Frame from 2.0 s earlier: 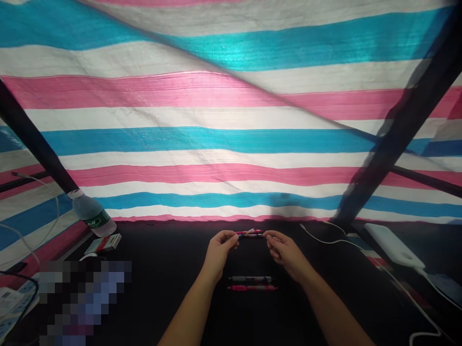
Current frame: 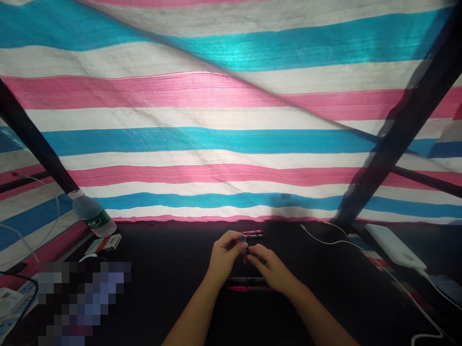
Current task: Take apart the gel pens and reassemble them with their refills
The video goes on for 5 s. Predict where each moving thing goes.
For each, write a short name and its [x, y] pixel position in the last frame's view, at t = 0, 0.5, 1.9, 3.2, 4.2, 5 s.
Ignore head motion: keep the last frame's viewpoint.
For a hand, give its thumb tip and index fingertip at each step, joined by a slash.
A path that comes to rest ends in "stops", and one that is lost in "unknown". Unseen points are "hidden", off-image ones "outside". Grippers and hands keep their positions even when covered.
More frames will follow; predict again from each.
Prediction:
blue gel pen: [243, 238] [235, 230] [225, 236] [228, 236] [235, 230] [233, 234]
blue pen's rear barrel: [248, 248] [249, 243] [259, 241] [248, 248] [253, 236] [250, 247]
left hand: [247, 244]/[246, 240] [230, 231]/[228, 230] [231, 231]/[233, 229] [236, 233]/[239, 233] [235, 233]/[233, 229] [234, 233]/[232, 231]
right hand: [248, 256]/[245, 262] [252, 249]/[246, 251] [257, 244]/[250, 245] [252, 252]/[248, 257] [257, 243]/[251, 245] [253, 249]/[249, 253]

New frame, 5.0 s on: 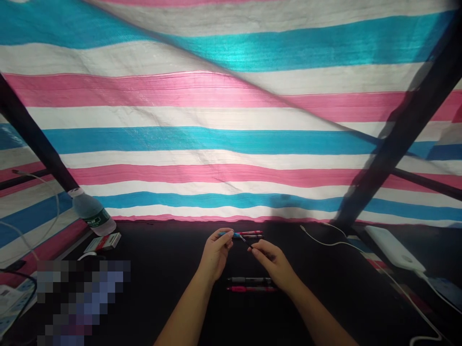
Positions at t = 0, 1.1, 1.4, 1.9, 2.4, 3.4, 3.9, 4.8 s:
blue gel pen: [232, 235] [238, 239] [238, 238] [239, 239] [241, 238] [245, 239] [249, 241] [249, 242]
left hand: [234, 233]/[232, 231] [243, 240]/[242, 236] [243, 240]/[241, 234] [245, 243]/[244, 236] [244, 240]/[242, 232] [244, 241]/[243, 235] [246, 242]/[244, 236] [248, 244]/[248, 238]
right hand: [253, 249]/[248, 254] [250, 251]/[253, 248] [247, 259]/[248, 246] [248, 258]/[248, 240] [258, 246]/[252, 243] [258, 241]/[252, 247] [255, 245]/[254, 245] [253, 246]/[253, 249]

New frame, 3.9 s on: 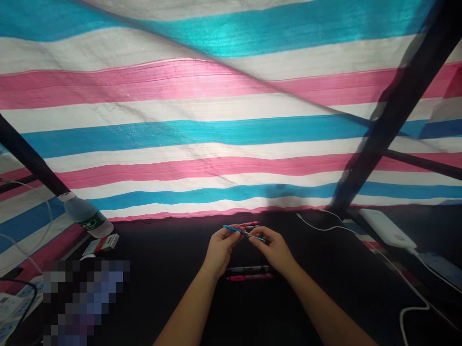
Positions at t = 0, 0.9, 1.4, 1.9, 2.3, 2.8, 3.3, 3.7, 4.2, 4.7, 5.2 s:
blue gel pen: [243, 233] [243, 233] [248, 231] [274, 232] [272, 234] [266, 237] [248, 253] [249, 263] [246, 265] stops
left hand: [241, 233]/[240, 227] [244, 235]/[244, 229] [246, 238]/[244, 229] [233, 240]/[234, 227] [231, 240]/[232, 227] [249, 239]/[252, 238] [242, 252]/[245, 250] [243, 264]/[247, 261] [243, 262]/[247, 265] [234, 235]/[235, 225] [238, 238]/[241, 232]
right hand: [250, 236]/[251, 236] [249, 237]/[250, 240] [260, 227]/[256, 229] [296, 216]/[297, 230] [295, 219]/[297, 233] [289, 218]/[291, 238] [284, 216]/[273, 220] [269, 220]/[267, 223] [258, 234]/[254, 227] [256, 227]/[255, 232] [262, 221]/[262, 232]

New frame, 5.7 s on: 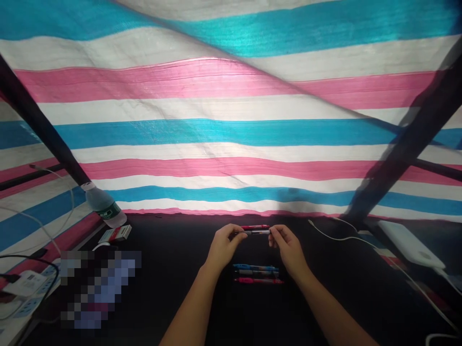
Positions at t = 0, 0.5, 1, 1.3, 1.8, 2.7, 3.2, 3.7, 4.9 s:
black gel pen: [254, 233] [254, 234] [252, 237] [251, 236] [240, 226] [237, 238] stops
black pen's clear rear barrel: hidden hidden hidden hidden [264, 231] [262, 236] [278, 235] [267, 237] [265, 235]
left hand: [244, 232]/[243, 235] [248, 237]/[248, 235] [249, 239]/[253, 238] [249, 239]/[255, 237] [242, 227]/[244, 231] [254, 239]/[240, 240] [253, 238]/[239, 240] [252, 234]/[237, 239] [249, 233]/[239, 237]
right hand: [271, 228]/[269, 233] [272, 229]/[270, 233] [269, 230]/[267, 235] [266, 231]/[265, 236] [270, 231]/[270, 233] [269, 234]/[270, 234] [288, 225]/[282, 227] [265, 233]/[264, 238] [266, 232]/[268, 243]

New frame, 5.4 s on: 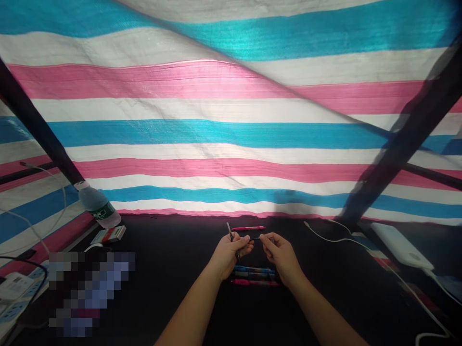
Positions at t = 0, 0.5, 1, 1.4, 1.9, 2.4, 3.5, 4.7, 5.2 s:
black gel pen: [232, 237] [231, 236] [230, 236] [228, 236] [239, 233] [244, 241] [237, 230] [234, 231] [228, 233]
black pen's clear rear barrel: [260, 238] [272, 242] [264, 235] [255, 238] [258, 241] [261, 243] [250, 241] [252, 242] [257, 239]
left hand: [251, 237]/[237, 242] [252, 238]/[235, 243] [251, 238]/[234, 242] [250, 235]/[233, 242] [248, 241]/[250, 231] [251, 243]/[252, 240] [245, 232]/[246, 226] [245, 230]/[243, 234] [238, 225]/[237, 226]
right hand: [259, 236]/[263, 245] [272, 229]/[266, 231] [274, 229]/[270, 232] [258, 239]/[256, 239] [273, 229]/[272, 242] [268, 235]/[263, 235] [251, 249]/[250, 256] [257, 247]/[250, 249] [258, 244]/[253, 248]

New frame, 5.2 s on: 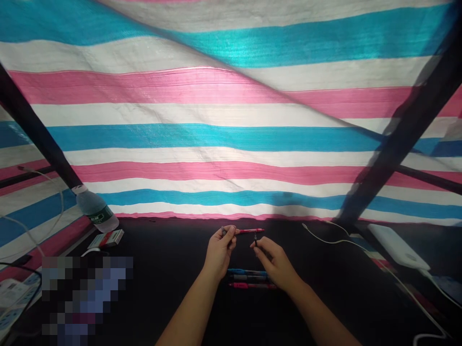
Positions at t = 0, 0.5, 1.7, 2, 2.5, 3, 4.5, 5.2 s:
black gel pen: [227, 235] [231, 236] [234, 233] [234, 234] [234, 235] [242, 234] [246, 241] [246, 231]
right hand: [256, 247]/[251, 250] [255, 248]/[250, 251] [253, 251]/[253, 258] [253, 250]/[253, 257] [253, 249]/[252, 254] [254, 247]/[252, 252] [258, 245]/[255, 233] [263, 237]/[260, 230]

